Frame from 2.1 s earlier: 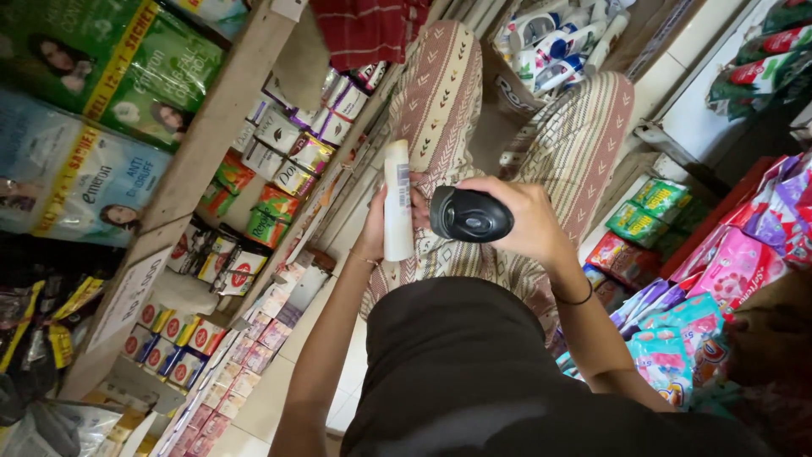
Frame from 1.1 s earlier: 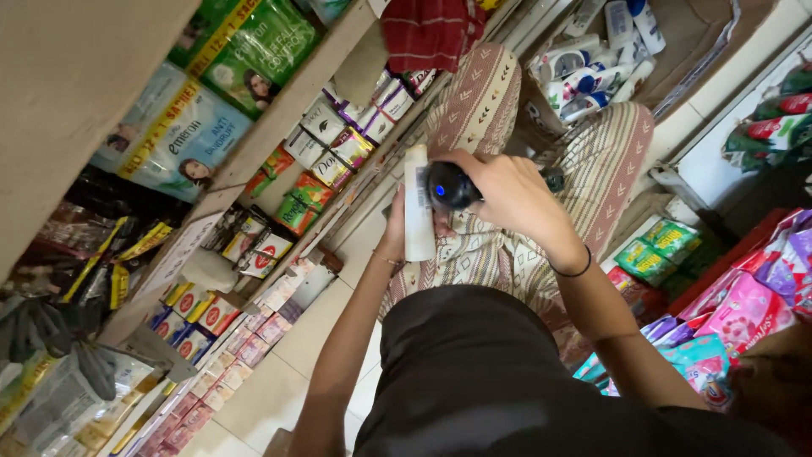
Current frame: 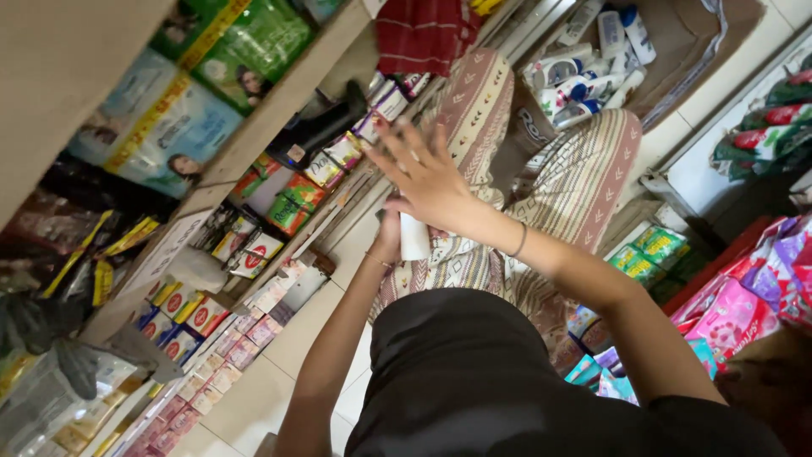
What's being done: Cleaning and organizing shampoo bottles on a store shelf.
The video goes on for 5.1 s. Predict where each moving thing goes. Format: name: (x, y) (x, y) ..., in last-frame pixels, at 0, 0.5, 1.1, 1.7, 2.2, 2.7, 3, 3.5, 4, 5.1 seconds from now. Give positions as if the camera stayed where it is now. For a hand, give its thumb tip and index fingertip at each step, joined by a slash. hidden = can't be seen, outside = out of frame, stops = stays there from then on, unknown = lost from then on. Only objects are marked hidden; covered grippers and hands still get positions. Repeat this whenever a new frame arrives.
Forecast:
white Dove shampoo bottle: (414, 231) (417, 201) (416, 199) (417, 200) (418, 198) (413, 196) (409, 196) (410, 195) (421, 182) hidden
left hand: (395, 187)/(436, 200) (406, 180)/(442, 180) (404, 178)/(440, 179) (406, 178)/(441, 179) (406, 178)/(442, 178) (397, 175)/(438, 174) (395, 176)/(434, 173) (394, 177)/(433, 173) (418, 184)/(409, 166) (132, 342)/(96, 303)
right hand: (388, 208)/(365, 147) (543, 172)/(557, 145) (780, 264)/(719, 270) (675, 233)/(628, 237) (720, 225)/(626, 215) (453, 196)/(485, 178) (440, 199)/(461, 167) (438, 196)/(458, 165) (439, 215)/(438, 182) unknown

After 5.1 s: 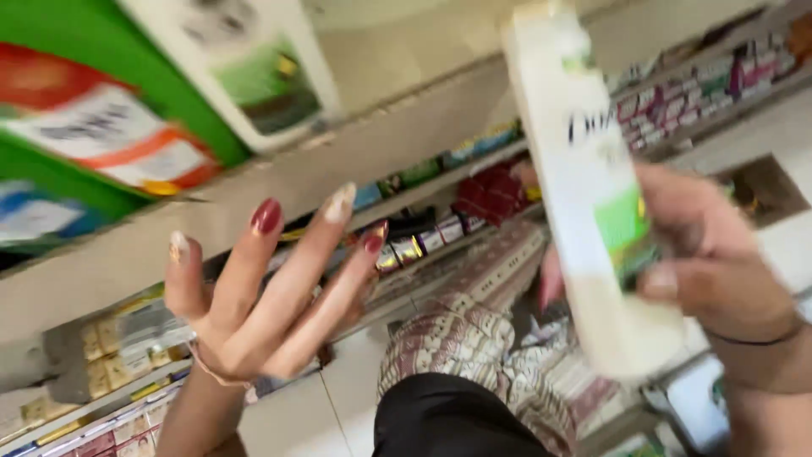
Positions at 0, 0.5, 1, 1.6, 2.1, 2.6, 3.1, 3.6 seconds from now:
left hand: (352, 261)/(366, 233) (315, 167)/(349, 142) (308, 164)/(315, 112) (328, 187)/(319, 112) (296, 178)/(317, 116) (297, 176)/(317, 113) (296, 169)/(316, 117) (408, 315)/(412, 297)

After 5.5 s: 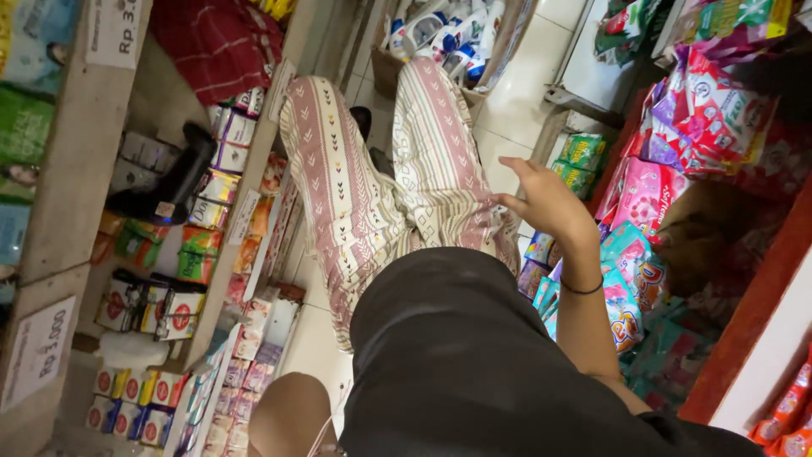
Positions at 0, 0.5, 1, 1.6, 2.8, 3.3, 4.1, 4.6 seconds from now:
cardboard box of white bottles: (453, 38) (453, 38) (453, 38) (453, 38) outside outside (454, 5) (378, 143)
right hand: (498, 200)/(501, 159) (481, 200)/(484, 159) (483, 202)/(485, 161) (491, 186)/(491, 148) (423, 91)/(425, 92) (428, 92)/(426, 82) (408, 131)/(408, 128) (356, 267)/(354, 263)

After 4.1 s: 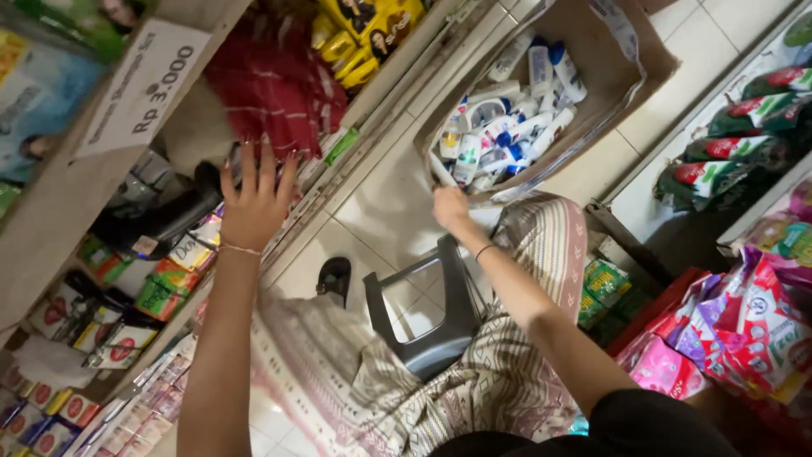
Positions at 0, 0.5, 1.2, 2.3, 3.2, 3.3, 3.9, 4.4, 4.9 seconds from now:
black barcode scanner: (171, 216) (171, 216) (171, 216) (172, 214) (180, 172) (172, 179) (193, 137) (189, 149) (192, 149)
cardboard box of white bottles: (533, 108) (403, 209) (386, 252) (367, 283) stops
left hand: (295, 186)/(289, 156) (293, 182)/(292, 154) (365, 342)/(332, 326) (274, 417)/(218, 429) (270, 410)/(211, 423) stops
right hand: (438, 206)/(440, 201) (332, 328)/(332, 318) (436, 304)/(433, 288) (203, 223)/(195, 131) (195, 187)/(222, 145) (189, 186)/(210, 143) (207, 164)/(223, 70) (200, 186)/(193, 83) (204, 183)/(205, 115)

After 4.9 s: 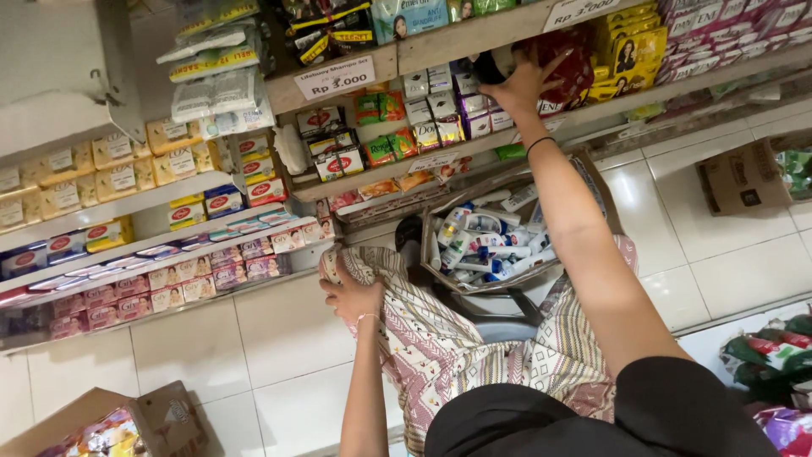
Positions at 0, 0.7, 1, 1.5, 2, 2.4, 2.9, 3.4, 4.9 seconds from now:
black barcode scanner: (486, 69) (491, 75) (501, 89) stops
cardboard box of white bottles: (504, 230) (504, 230) (511, 235) (520, 224) (520, 216) (510, 229) (507, 230) (475, 252) (463, 249)
left hand: (379, 278)/(335, 257) (379, 279)/(335, 258) (382, 277)/(345, 256) (438, 263)/(432, 252) (462, 271)/(447, 263) (448, 282)/(433, 284) (451, 282)/(444, 294) (415, 299)/(405, 309) (485, 322)/(478, 316)
right hand: (479, 89)/(512, 54) (497, 109)/(532, 53) (536, 195)/(565, 163) (612, 243)/(620, 232) (607, 230)/(629, 218) (594, 206)/(609, 205) (596, 205)/(601, 206) (554, 237)/(559, 235) (493, 327)/(508, 321)

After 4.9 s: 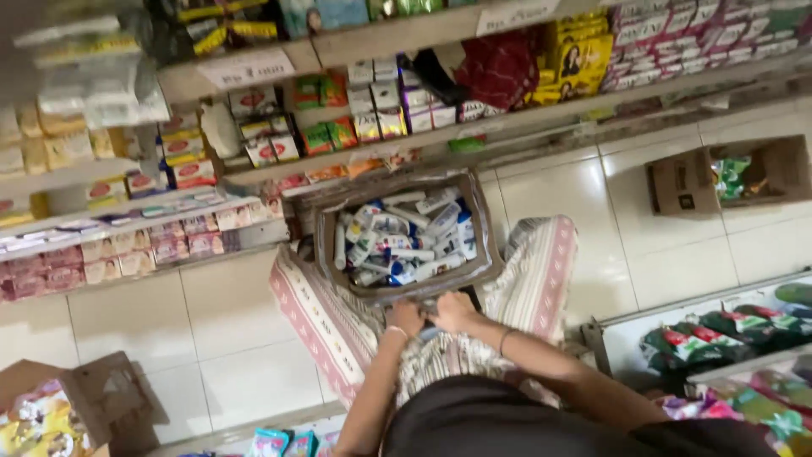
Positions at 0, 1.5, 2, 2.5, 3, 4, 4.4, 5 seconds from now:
left hand: (426, 311)/(421, 304) (358, 384)/(356, 391) (364, 386)/(369, 381) (320, 376)/(305, 383) (325, 356)/(316, 363) (381, 394)/(378, 399) (385, 381)/(384, 387) (412, 326)/(405, 321)
right hand: (430, 318)/(447, 313) (444, 322)/(453, 324) (452, 317)/(454, 314) (461, 315)/(463, 309) (442, 326)/(451, 316) (563, 370)/(570, 378) (550, 368)/(566, 379) (460, 310)/(465, 302)

